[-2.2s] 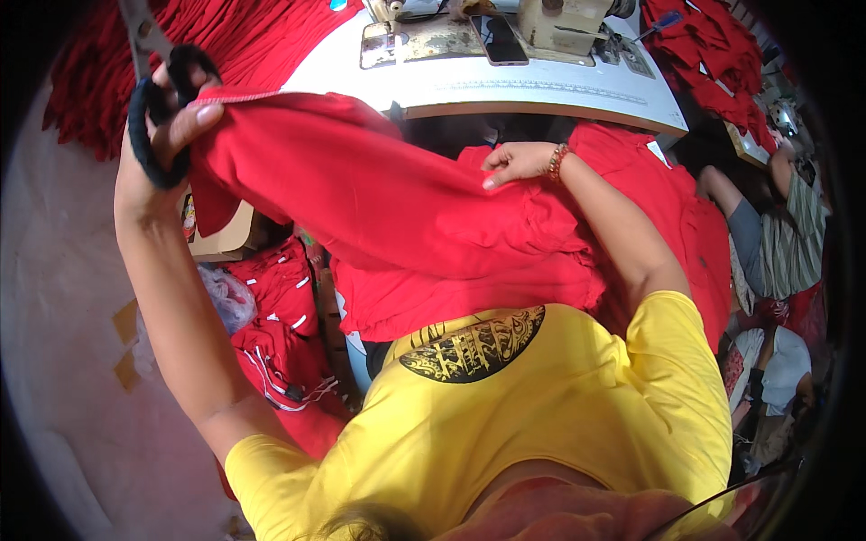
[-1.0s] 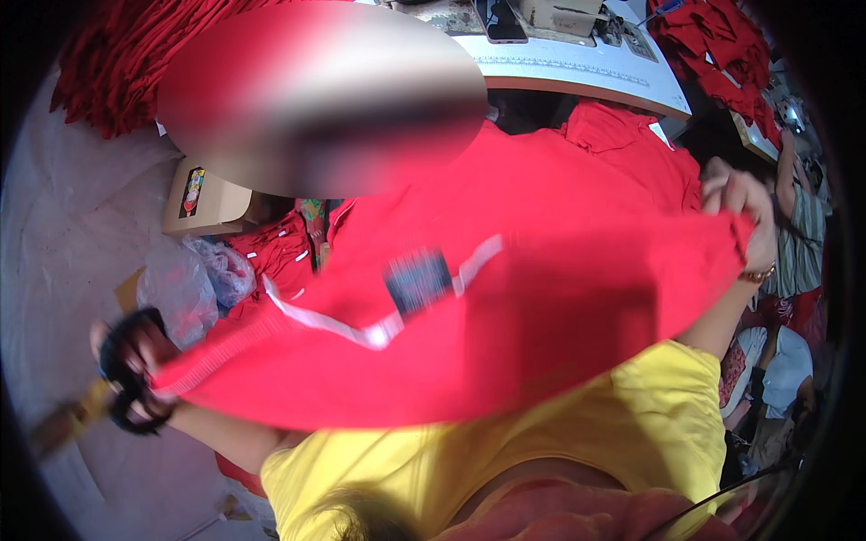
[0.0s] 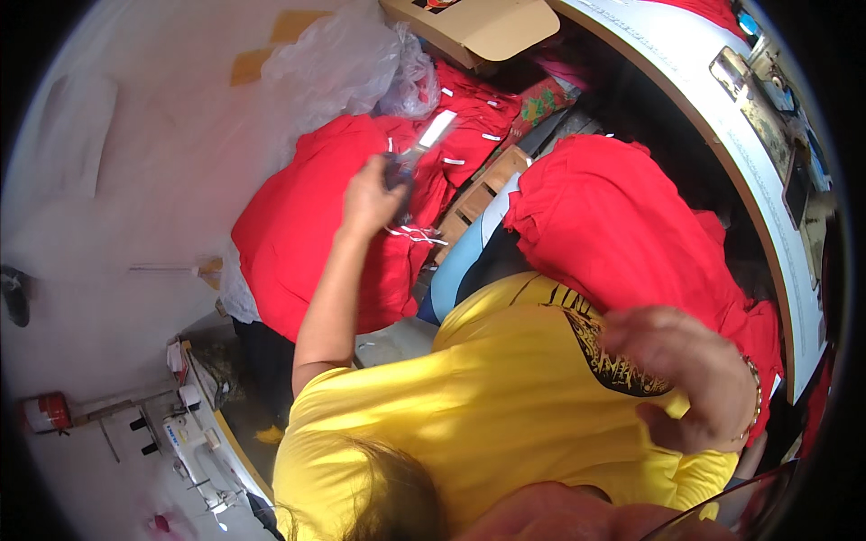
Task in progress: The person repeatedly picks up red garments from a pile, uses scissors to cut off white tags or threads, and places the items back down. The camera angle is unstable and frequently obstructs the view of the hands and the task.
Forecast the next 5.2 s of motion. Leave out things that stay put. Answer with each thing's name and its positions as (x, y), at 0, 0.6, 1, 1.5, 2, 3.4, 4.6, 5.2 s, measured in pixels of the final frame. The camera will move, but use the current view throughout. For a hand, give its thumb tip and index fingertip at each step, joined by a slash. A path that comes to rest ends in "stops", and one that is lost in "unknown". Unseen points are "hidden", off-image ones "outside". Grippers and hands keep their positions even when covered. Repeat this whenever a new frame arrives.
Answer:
black-handled scissors: (410, 157) (373, 171) (376, 163) (174, 222) outside (635, 211) (672, 176) (662, 227)
red T-shirt with white neck tape: (318, 223) (314, 233) (318, 217) (330, 225) (749, 215) (666, 248) (676, 244) (668, 216)
left hand: (408, 181)/(394, 163) (383, 180)/(366, 175) (375, 183)/(358, 173) (196, 196)/(187, 184) (696, 97)/(680, 52) (622, 238)/(627, 219) (674, 226)/(670, 201) (656, 242)/(655, 218)
right hand: (632, 435)/(631, 360) (599, 516)/(570, 471) (640, 204)/(641, 136) (681, 164)/(687, 121) (701, 166)/(720, 129) (679, 296)/(688, 279) (683, 247)/(685, 240) (677, 240)/(676, 232)

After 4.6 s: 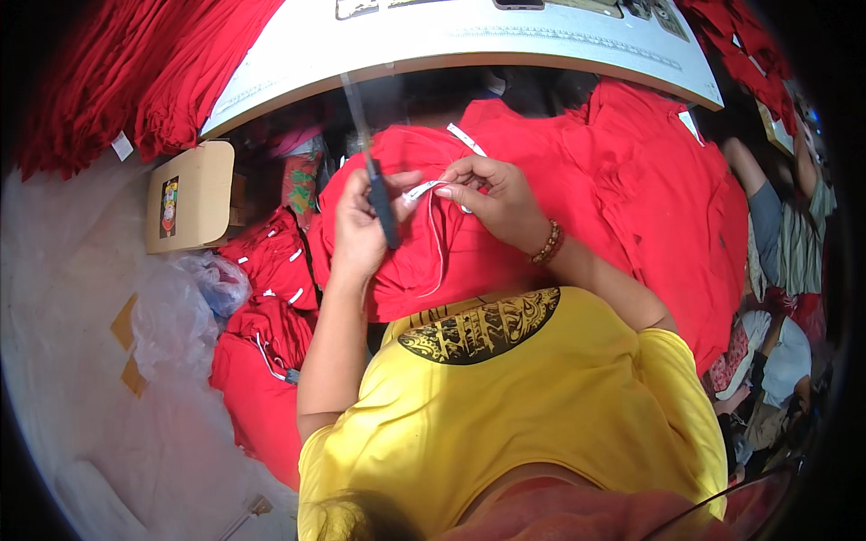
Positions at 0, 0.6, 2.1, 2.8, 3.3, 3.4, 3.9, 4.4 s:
black-handled scissors: (371, 169) (416, 203) (372, 189) (331, 220) (319, 243) (323, 226) (333, 218) (348, 221)
red T-shirt with white neck tape: (413, 223) (391, 210) (413, 213) (377, 212) stops
left hand: (416, 195)/(395, 182) (428, 216)/(401, 209) (420, 215)/(399, 197) (399, 228)/(372, 214) (397, 243)/(359, 227) (392, 236)/(368, 214) (402, 226)/(373, 210) (408, 222)/(374, 211)
right hand: (448, 192)/(443, 184) (439, 193)/(434, 187) (478, 175)/(488, 167) (419, 222)/(406, 207) (424, 238)/(405, 218) (426, 235)/(405, 216) (429, 233)/(413, 208) (435, 230)/(423, 209)

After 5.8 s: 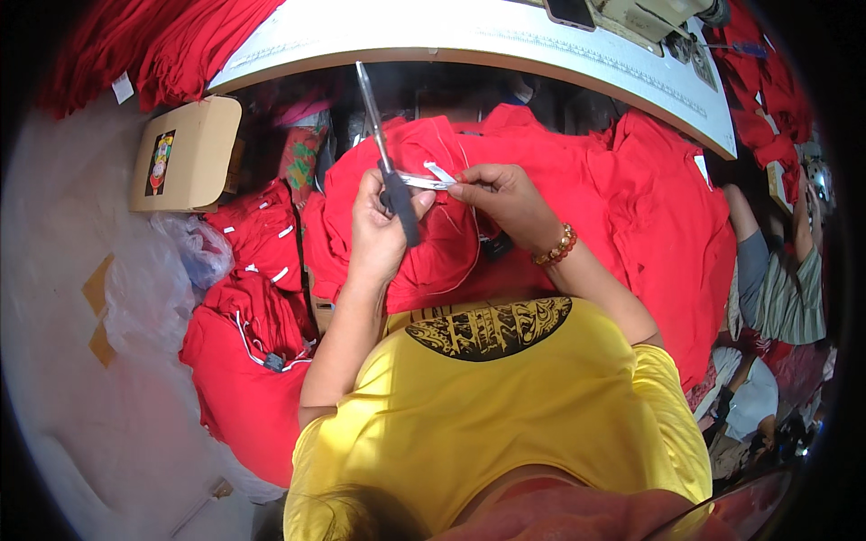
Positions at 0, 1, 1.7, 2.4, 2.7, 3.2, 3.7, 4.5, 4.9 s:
black-handled scissors: (387, 169) (377, 148) (387, 149) (365, 139) (396, 150) (395, 145) (375, 240) (392, 246) (383, 224)
red T-shirt with white neck tape: (413, 227) (416, 222) (416, 223) (414, 218) (415, 223) (417, 223) (412, 211) (407, 211) (414, 208)
left hand: (429, 195)/(406, 183) (426, 170)/(400, 158) (429, 175)/(409, 164) (416, 159)/(396, 149) (437, 173)/(416, 167) (435, 171)/(413, 164) (378, 272)/(366, 254) (378, 287)/(371, 260) (389, 288)/(419, 260)
right hand: (452, 192)/(448, 193) (454, 186)/(451, 188) (455, 192)/(452, 194) (454, 182)/(447, 186) (453, 180)/(444, 185) (445, 182)/(432, 180) (457, 175)/(446, 175) (438, 198)/(441, 206) (463, 178)/(453, 174)

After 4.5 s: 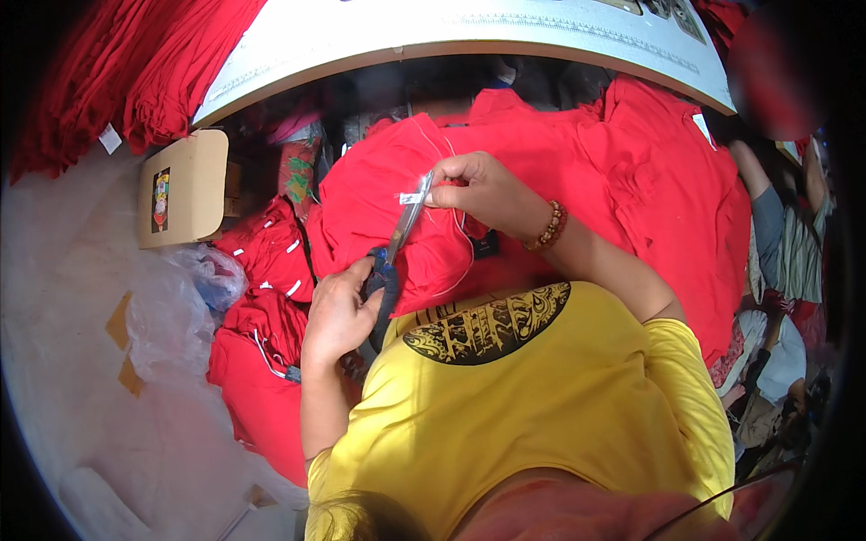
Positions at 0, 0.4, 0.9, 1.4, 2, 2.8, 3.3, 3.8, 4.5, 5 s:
black-handled scissors: (392, 252) (373, 234) (416, 249) (438, 206) (445, 206) (295, 237) hidden (21, 355) (385, 185) (333, 131)
red T-shirt with white neck tape: (399, 216) (408, 212) (422, 206) (433, 208) (433, 211) (404, 221) (293, 113) (426, 68) (487, 175) (487, 175)
left hand: (383, 294)/(373, 267) (385, 297)/(415, 264) (395, 294)/(390, 267) (394, 250)/(385, 215) (400, 246)/(398, 213) (351, 263)/(330, 247) (22, 221)/(19, 216) (37, 353)/(25, 307) (382, 213)/(365, 195) (343, 144)/(331, 140)
right hand: (429, 199)/(433, 206) (451, 175)/(441, 172) (510, 172)/(500, 160) (515, 172)/(509, 158) (502, 168)/(496, 156) (447, 184)/(430, 167) outside unknown

